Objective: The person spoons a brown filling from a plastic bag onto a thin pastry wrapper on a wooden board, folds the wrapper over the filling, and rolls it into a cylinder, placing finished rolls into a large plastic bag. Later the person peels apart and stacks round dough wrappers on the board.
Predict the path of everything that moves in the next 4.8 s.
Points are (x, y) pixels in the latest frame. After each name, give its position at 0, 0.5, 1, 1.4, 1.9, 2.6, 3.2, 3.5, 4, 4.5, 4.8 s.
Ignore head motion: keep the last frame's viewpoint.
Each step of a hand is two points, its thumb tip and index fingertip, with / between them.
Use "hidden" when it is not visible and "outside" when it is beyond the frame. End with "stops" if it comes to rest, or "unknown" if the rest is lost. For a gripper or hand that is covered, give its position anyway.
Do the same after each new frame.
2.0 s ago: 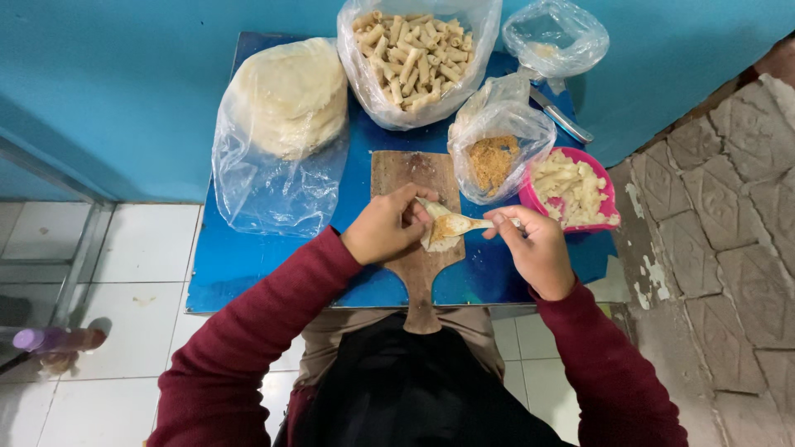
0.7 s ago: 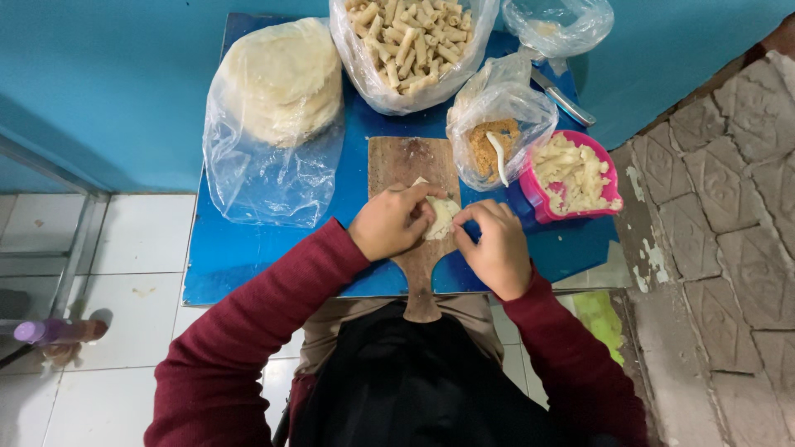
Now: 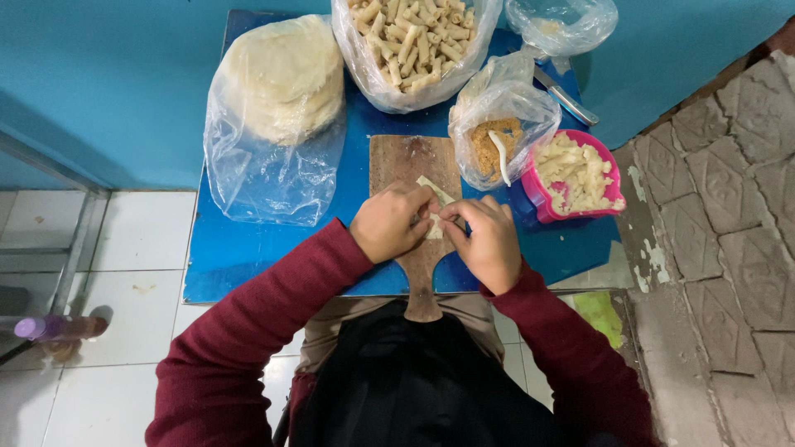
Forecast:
small pastry wrapper piece: (436, 201) (435, 203) (431, 199) (430, 192) (432, 194) (428, 193) (428, 189) (428, 188) (429, 181) (440, 156) (438, 175)
left hand: (426, 221)/(432, 210) (424, 221)/(427, 217) (427, 217)/(423, 209) (423, 210)/(424, 201) (424, 220)/(423, 201) (426, 206)/(424, 202) (429, 202)/(420, 201) (426, 195)/(420, 187) (426, 190)/(417, 183) (422, 183)/(405, 158) (430, 183)/(434, 163)
right hand: (442, 225)/(443, 216) (445, 234)/(442, 227) (441, 217)/(445, 216) (439, 213)/(448, 203) (437, 217)/(437, 212) (436, 211)/(437, 205) (437, 199)/(436, 195) (436, 200)/(436, 196) (443, 198)/(431, 186) (455, 164)/(448, 148) (456, 172)/(441, 149)

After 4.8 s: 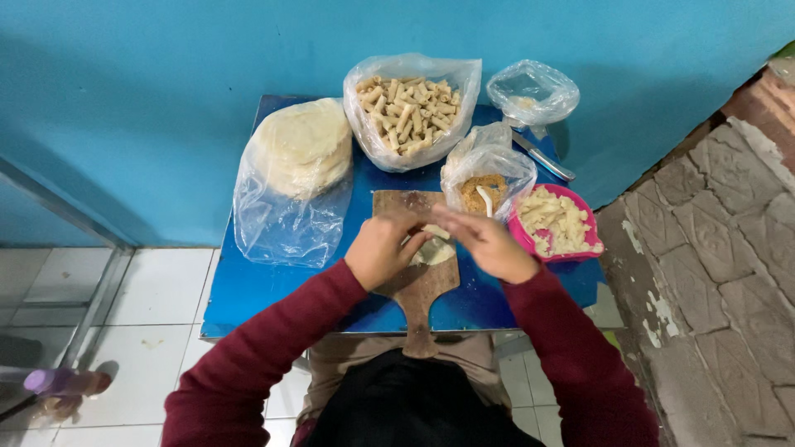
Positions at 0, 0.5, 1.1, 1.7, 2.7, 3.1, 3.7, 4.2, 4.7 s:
small white plastic spoon: (486, 199) (487, 198) (496, 191) (503, 189) (505, 199) (444, 239) (439, 241) (487, 211) (491, 198)
small pastry wrapper piece: (435, 252) (435, 252) (435, 252) (435, 252) (419, 246) stops
left hand: (428, 237)/(431, 221) (410, 106)/(422, 74) (406, 252)/(393, 245) (404, 266)/(387, 256) (408, 252)/(400, 237) (405, 248)/(403, 231) (410, 248)/(408, 224) (419, 242)/(418, 223) (420, 254)/(421, 230)
right hand: (451, 228)/(437, 209) (480, 225)/(480, 207) (511, 184)/(506, 183) (523, 185)/(518, 187) (540, 188)/(530, 189) (473, 228)/(464, 230) (472, 237)/(466, 239) (514, 220)/(505, 216) (444, 259)/(456, 252)

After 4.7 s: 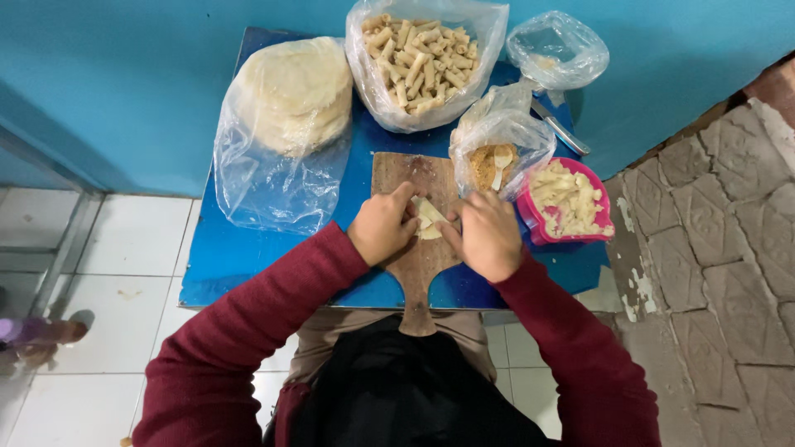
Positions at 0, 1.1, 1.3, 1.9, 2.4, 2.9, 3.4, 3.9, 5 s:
small pastry wrapper piece: (429, 219) (425, 211) (424, 210) (424, 212) (424, 210) (424, 203) (424, 194) (426, 184) hidden
left hand: (417, 220)/(420, 195) (422, 220)/(423, 214) (428, 230)/(419, 218) (420, 216)/(415, 213) (415, 203)/(417, 203) (412, 198)/(414, 197) (408, 195)/(414, 188) (411, 191)/(419, 164) (390, 157)/(391, 117)
right hand: (441, 228)/(454, 221) (435, 228)/(430, 223) (438, 218)/(438, 213) (429, 222)/(431, 215) (432, 209)/(433, 206) (432, 202)/(432, 197) (427, 193)/(427, 189) (438, 184)/(427, 165) (520, 256)/(618, 220)

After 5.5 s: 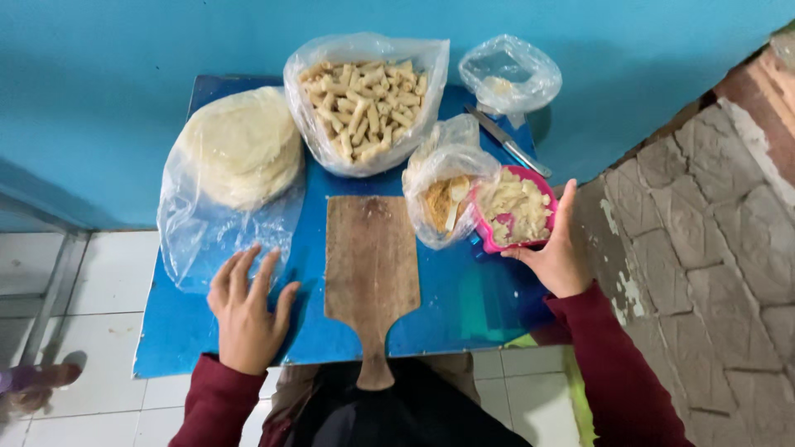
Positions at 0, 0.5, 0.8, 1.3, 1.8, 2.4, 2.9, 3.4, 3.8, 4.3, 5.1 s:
pink container of dough scraps: (514, 210) (505, 203) (507, 203) (519, 201) (504, 190) stops
plastic bag of round wrappers: (235, 176) (235, 176) (233, 178) (258, 189) (258, 185) (257, 231) (286, 196) (293, 195) (300, 197) (294, 197) (289, 199)
left hand: (297, 287)/(279, 251) (284, 292)/(258, 261) (269, 292)/(270, 285) (361, 318)/(338, 300) (327, 188)/(323, 188) (376, 180)/(372, 141) (214, 201)/(226, 179) (230, 186)/(231, 165) (234, 151)/(250, 156) (222, 150)/(246, 159) (283, 186)/(290, 183)
right hand: (500, 250)/(578, 180) (497, 247)/(563, 198) (499, 244)/(566, 197) (512, 244)/(580, 200) (474, 241)/(480, 213) (298, 232)/(283, 204) (275, 207)/(267, 178) (299, 231)/(277, 200) (302, 214)/(282, 180) (296, 207)/(274, 175) (334, 205)/(319, 189)

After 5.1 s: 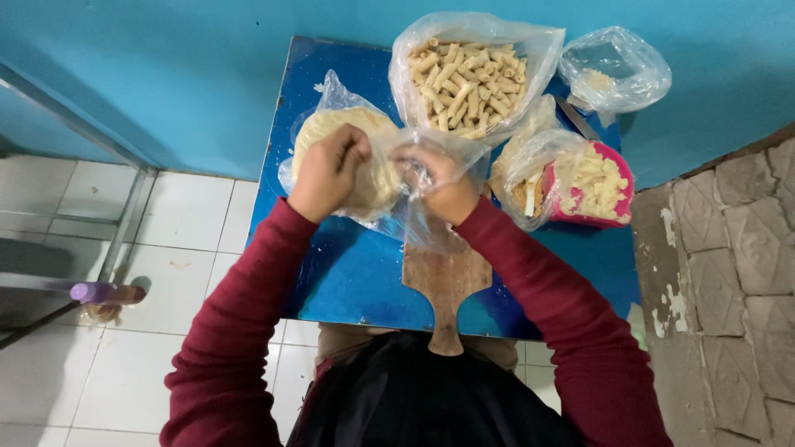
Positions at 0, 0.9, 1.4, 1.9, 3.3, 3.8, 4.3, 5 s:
plastic bag of round wrappers: (366, 164) (360, 163) (363, 162) (373, 170) (359, 160) (344, 122) stops
small stack of round dough wrappers: hidden (346, 148) (353, 149) (374, 154) (408, 233) (511, 237) (453, 243) (458, 240)
left hand: (357, 149)/(364, 148) (298, 128)/(304, 140) (308, 126)/(303, 144) (310, 90)/(295, 99) (384, 218)/(391, 177) (330, 228)/(330, 227) (367, 215)/(359, 171) (450, 216)/(447, 188)
right hand: (404, 175)/(392, 157) (385, 172)/(352, 147) (380, 189)/(357, 150) (409, 177)/(388, 150) (422, 278)/(416, 249) (543, 254)/(535, 229) (455, 312)/(452, 267) (437, 357)/(442, 338)

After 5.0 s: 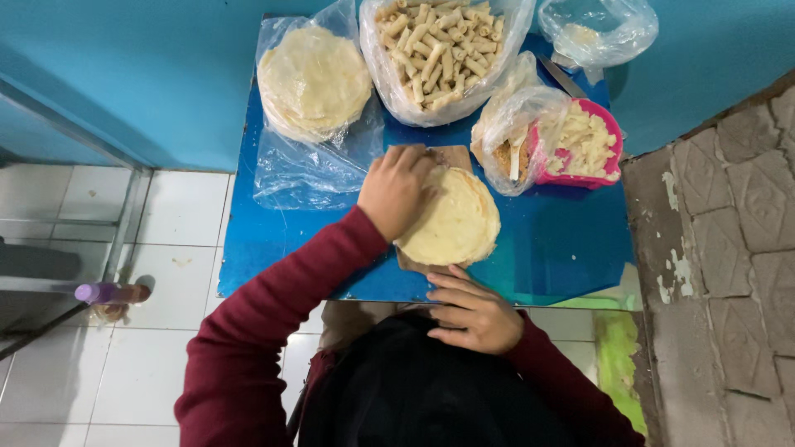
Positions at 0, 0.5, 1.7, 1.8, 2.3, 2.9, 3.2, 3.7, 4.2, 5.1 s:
small stack of round dough wrappers: (448, 216) (461, 226) (456, 156) (451, 152) (454, 172) (447, 168) (448, 184) (459, 209) (452, 177) (454, 168)
wooden paddle cutting board: (436, 226) (451, 235) (460, 236) stops
left hand: (439, 192)/(434, 164) (456, 212)/(448, 188) (416, 138)/(461, 137) (414, 141)/(457, 137) (414, 172)/(450, 170) (410, 161)/(442, 155) (417, 179)/(443, 172) (431, 206)/(448, 193) (419, 165)/(446, 163) (410, 164)/(443, 157)
right hand: (434, 335)/(438, 316) (477, 315)/(490, 317) (474, 142)/(488, 116) (449, 170)/(466, 152) (430, 228)/(433, 201) (475, 213)/(483, 193) (676, 263)/(687, 259) (628, 273)/(641, 297) (622, 245)/(648, 257) (486, 174)/(472, 158)

